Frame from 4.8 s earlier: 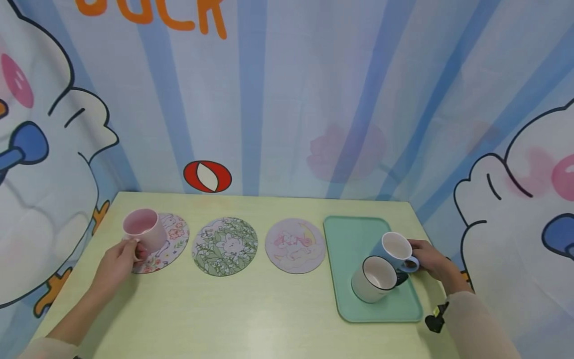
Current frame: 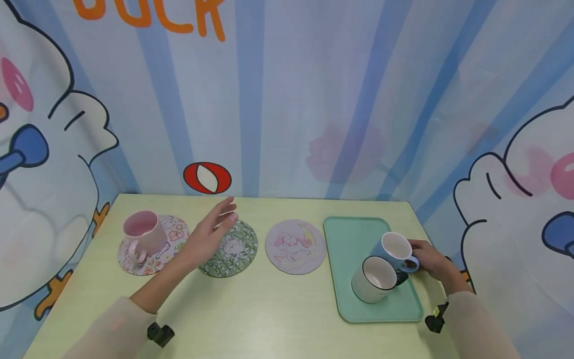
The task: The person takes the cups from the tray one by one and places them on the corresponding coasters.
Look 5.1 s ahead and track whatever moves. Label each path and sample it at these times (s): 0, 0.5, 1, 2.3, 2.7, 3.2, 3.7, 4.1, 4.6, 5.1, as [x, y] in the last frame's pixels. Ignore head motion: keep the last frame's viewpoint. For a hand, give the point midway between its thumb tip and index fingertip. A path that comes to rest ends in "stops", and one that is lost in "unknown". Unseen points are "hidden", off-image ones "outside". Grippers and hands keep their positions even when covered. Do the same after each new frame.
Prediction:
left hand: [239, 205] [251, 211] [265, 219] [312, 253] [330, 262] [345, 271] [349, 278] [353, 279] [357, 281] unknown

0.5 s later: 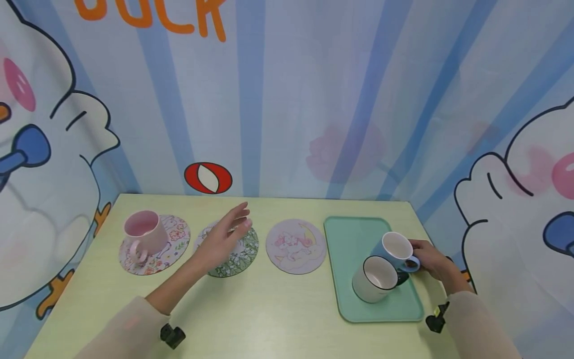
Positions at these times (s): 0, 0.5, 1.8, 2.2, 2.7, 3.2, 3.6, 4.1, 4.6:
left hand: [252, 211] [266, 219] [313, 253] [330, 262] [346, 271] [350, 277] [353, 279] [357, 281] unknown

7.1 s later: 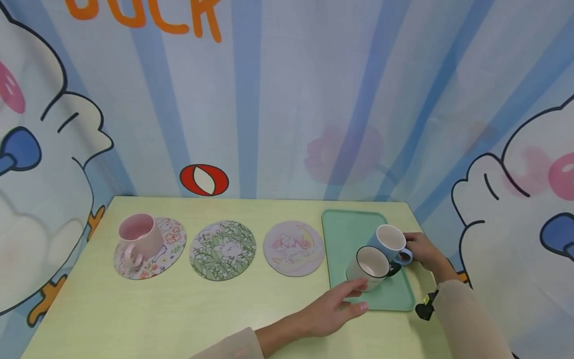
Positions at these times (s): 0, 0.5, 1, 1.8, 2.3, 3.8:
white mug with black rim and handle: [369, 268] [369, 268] [369, 268] [369, 268] [374, 255] [357, 244]
left hand: [360, 282] [364, 281] [380, 283] [389, 276] [382, 277] [367, 266]

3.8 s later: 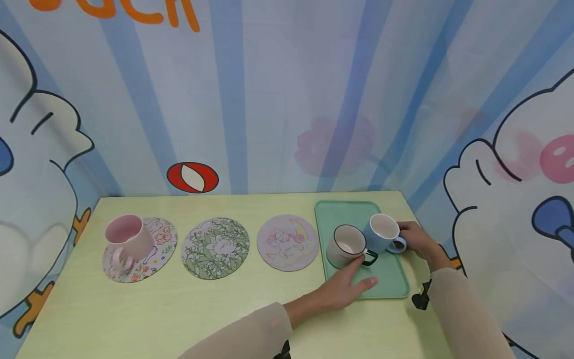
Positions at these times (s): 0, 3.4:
left hand: [362, 258] [341, 249]

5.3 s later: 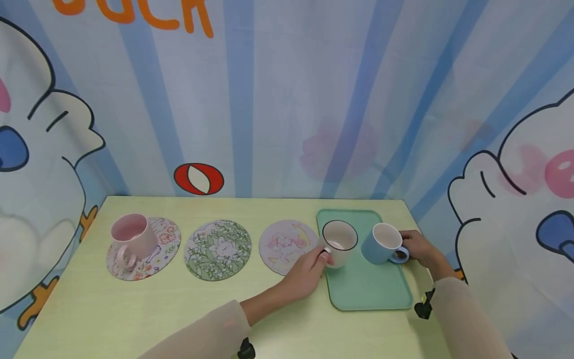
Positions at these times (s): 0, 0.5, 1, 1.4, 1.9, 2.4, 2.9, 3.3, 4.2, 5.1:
white mug with black rim and handle: [338, 243] [324, 243] [300, 238] [287, 234] [266, 229] [245, 224] [225, 215] [215, 217] [211, 228] [212, 233]
left hand: [326, 252] [311, 252] [289, 246] [276, 243] [258, 240] [240, 235] [223, 226] [215, 227] [213, 237] [215, 242]

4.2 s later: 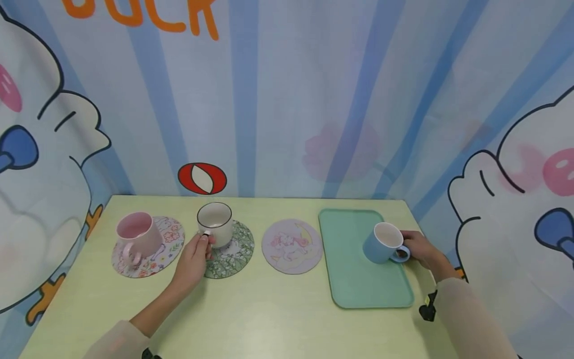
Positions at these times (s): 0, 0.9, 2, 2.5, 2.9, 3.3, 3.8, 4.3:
left hand: [217, 235] [218, 241] [222, 246] [217, 243] [199, 227] [196, 215] [208, 207] [229, 205]

